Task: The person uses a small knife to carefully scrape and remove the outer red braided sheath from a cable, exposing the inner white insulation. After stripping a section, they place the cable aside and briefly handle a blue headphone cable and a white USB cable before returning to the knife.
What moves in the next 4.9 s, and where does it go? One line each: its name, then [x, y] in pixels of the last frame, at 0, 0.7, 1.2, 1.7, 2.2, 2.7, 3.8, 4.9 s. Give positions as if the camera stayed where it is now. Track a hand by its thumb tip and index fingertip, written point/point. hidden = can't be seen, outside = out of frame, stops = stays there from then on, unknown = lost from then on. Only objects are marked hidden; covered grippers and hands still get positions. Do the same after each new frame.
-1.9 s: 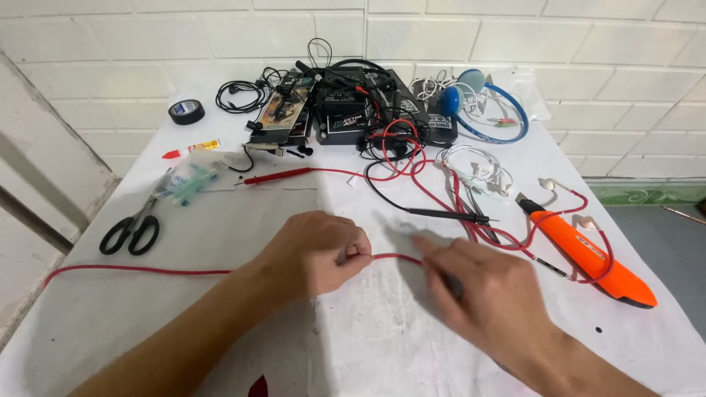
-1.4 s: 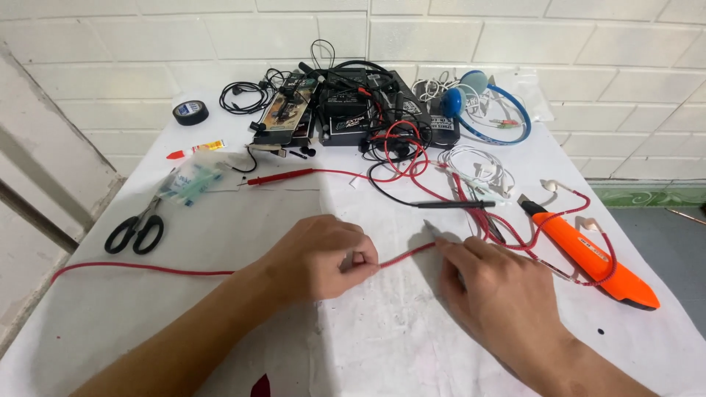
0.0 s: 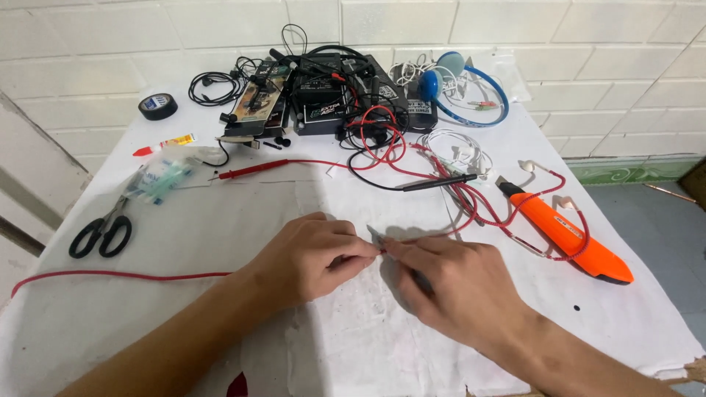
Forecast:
small grey knife: [404, 265] [413, 252] [411, 259] [407, 272] [403, 262] [411, 263] [415, 261] [401, 262]
left hand: [370, 255]/[374, 256] [371, 258]/[377, 256] [371, 258]/[379, 253] [368, 257]/[372, 257] [372, 259]/[369, 258] [369, 260]/[378, 258] [357, 247]/[342, 257] [359, 250]/[345, 260]
right hand: [398, 266]/[386, 243] [412, 254]/[397, 231] [408, 263]/[392, 244] [405, 274]/[391, 254] [402, 267]/[393, 253] [408, 266]/[404, 262] [415, 263]/[412, 264] [399, 273]/[394, 262]

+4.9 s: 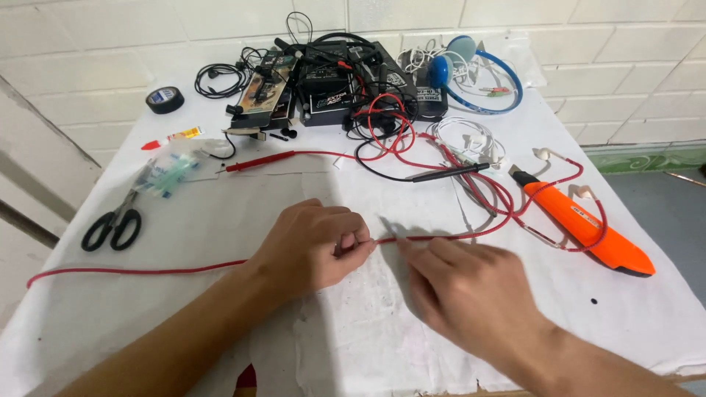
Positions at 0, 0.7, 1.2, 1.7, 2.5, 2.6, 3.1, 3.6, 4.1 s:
red braided earphone cable: [386, 240] [384, 227] [385, 229] [381, 234] [381, 232] [380, 232] [378, 236] [380, 238] [367, 237]
small grey knife: [410, 254] [438, 233] [441, 234] [428, 238] [421, 254] [430, 245] [417, 247] [412, 252] [423, 249]
left hand: [368, 242]/[353, 251] [362, 237]/[348, 244] [367, 242]/[368, 240] [355, 238]/[348, 250] [356, 235]/[350, 247] [358, 239]/[354, 248] [353, 244]/[360, 252] [363, 244]/[364, 245] [336, 245]/[337, 250]
right hand: [409, 264]/[403, 253] [429, 233]/[432, 229] [436, 245]/[432, 229] [425, 246]/[411, 221] [415, 260]/[406, 248] [425, 251]/[419, 238] [421, 258]/[407, 234] [413, 260]/[401, 244] [421, 263]/[413, 244]

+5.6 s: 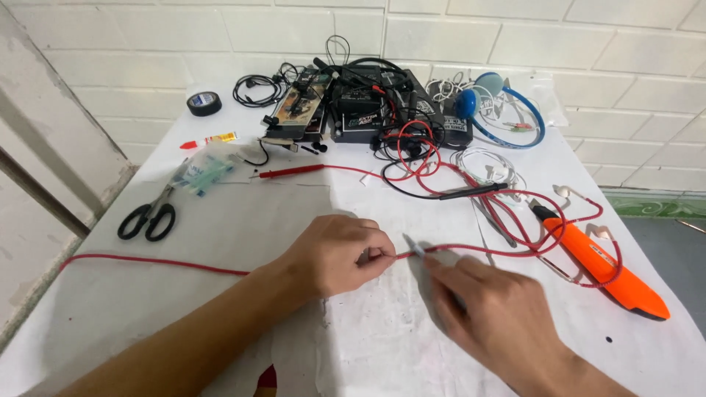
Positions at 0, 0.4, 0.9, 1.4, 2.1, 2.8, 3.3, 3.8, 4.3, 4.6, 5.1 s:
small grey knife: [434, 268] [432, 272] [440, 273] [449, 266] [450, 269] [432, 268] [439, 268] [432, 271] [431, 266] [432, 266] [438, 264]
left hand: [385, 257]/[375, 267] [388, 253]/[396, 258] [393, 265]/[383, 272] [381, 264]/[371, 268] [389, 262]/[380, 265] [396, 261]/[385, 266] [370, 266]/[365, 271] [385, 266]/[377, 269] stops
right hand: [434, 281]/[425, 265] [429, 280]/[422, 271] [436, 280]/[433, 272] [452, 275]/[441, 253] [449, 274]/[435, 254] [438, 278]/[427, 260] [442, 279]/[431, 261] [435, 282]/[420, 263] [434, 275]/[422, 258] [434, 273]/[420, 258] [438, 276]/[426, 253]

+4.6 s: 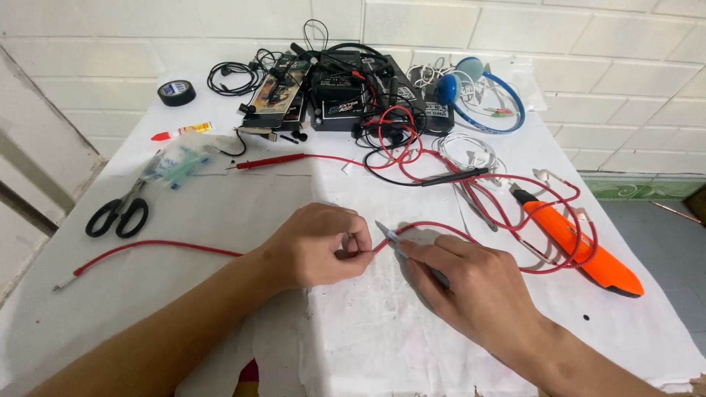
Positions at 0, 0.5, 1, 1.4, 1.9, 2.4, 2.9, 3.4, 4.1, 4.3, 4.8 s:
red braided earphone cable: [382, 246] [382, 245] [384, 244] [379, 248] [383, 245] [390, 243] [391, 240] [393, 238] [386, 240] [392, 234] [394, 244]
small grey knife: [411, 254] [417, 251] [421, 247] [411, 259] [414, 254] [429, 250] [428, 249] [428, 242] [416, 260] [434, 247] [407, 269]
left hand: [366, 258]/[359, 258] [367, 258]/[359, 258] [367, 257]/[360, 260] [368, 257]/[358, 258] [369, 252]/[363, 257] [369, 250]/[362, 257] [371, 246]/[360, 258] [372, 245]/[365, 255] [372, 245]/[366, 254] [371, 244]/[364, 254] [369, 254]/[363, 261]
right hand: [413, 261]/[399, 246] [418, 263]/[406, 241] [421, 257]/[409, 238] [411, 269]/[394, 249] [416, 267]/[400, 243] [422, 261]/[415, 240] [424, 263]/[409, 234] [430, 257]/[417, 232] [419, 270]/[405, 239] [429, 263]/[424, 247] [405, 273]/[385, 252]

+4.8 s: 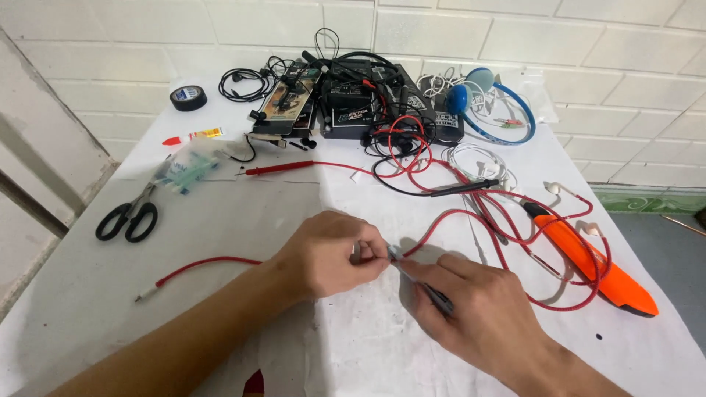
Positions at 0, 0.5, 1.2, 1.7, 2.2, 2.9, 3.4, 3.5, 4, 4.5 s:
red braided earphone cable: [406, 255] [400, 247] [403, 244] [393, 262] [402, 255] [410, 255] [392, 257] [390, 261] [402, 264] [398, 263]
small grey knife: [420, 281] [438, 269] [441, 262] [446, 255] [441, 257] [432, 289] [442, 257] [428, 284] [442, 263] [441, 261]
left hand: [381, 263]/[375, 271] [384, 256]/[378, 264] [383, 257]/[378, 263] [363, 267]/[359, 266] [380, 265]/[374, 264] [383, 264]/[374, 270] [356, 262]/[353, 262] [371, 266]/[364, 269] [382, 280]/[375, 266] [367, 278]/[360, 264]
right hand: [419, 285]/[398, 262] [430, 280]/[422, 267] [430, 273]/[420, 247] [441, 268]/[428, 245] [438, 270]/[427, 246] [424, 299]/[420, 301] [444, 271]/[432, 249] [423, 294]/[403, 268] [444, 279]/[428, 256] [442, 276]/[429, 254]

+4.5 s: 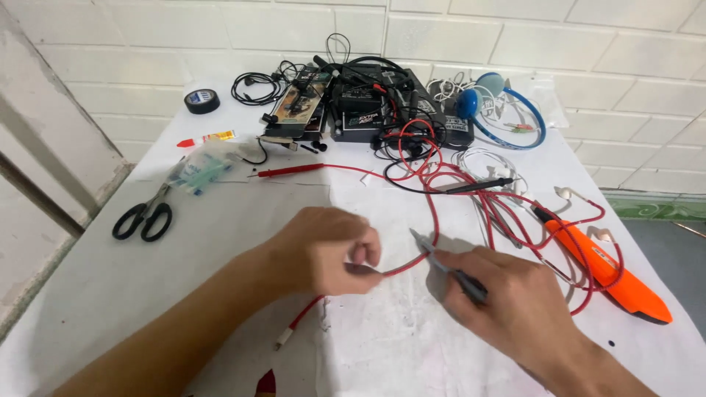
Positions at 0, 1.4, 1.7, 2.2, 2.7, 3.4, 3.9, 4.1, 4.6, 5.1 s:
small grey knife: [448, 266] [452, 276] [453, 276] [440, 273] [444, 272] [437, 283] [441, 277] [445, 273] [437, 296] [437, 284]
left hand: [373, 281]/[367, 268] [370, 271]/[370, 272] [379, 280]/[370, 270] [368, 275]/[367, 273] [367, 271]/[357, 280] [372, 259]/[362, 266] [385, 285]/[378, 271] [366, 276]/[364, 280] [374, 261]/[361, 271] [374, 272]/[366, 280]
right hand: [449, 281]/[436, 259] [447, 288]/[434, 267] [454, 292]/[440, 266] [443, 289]/[428, 265] [451, 288]/[437, 265] [438, 297]/[418, 270] [439, 291]/[429, 265] [446, 287]/[434, 263] [434, 306]/[410, 275] [443, 296]/[425, 271]

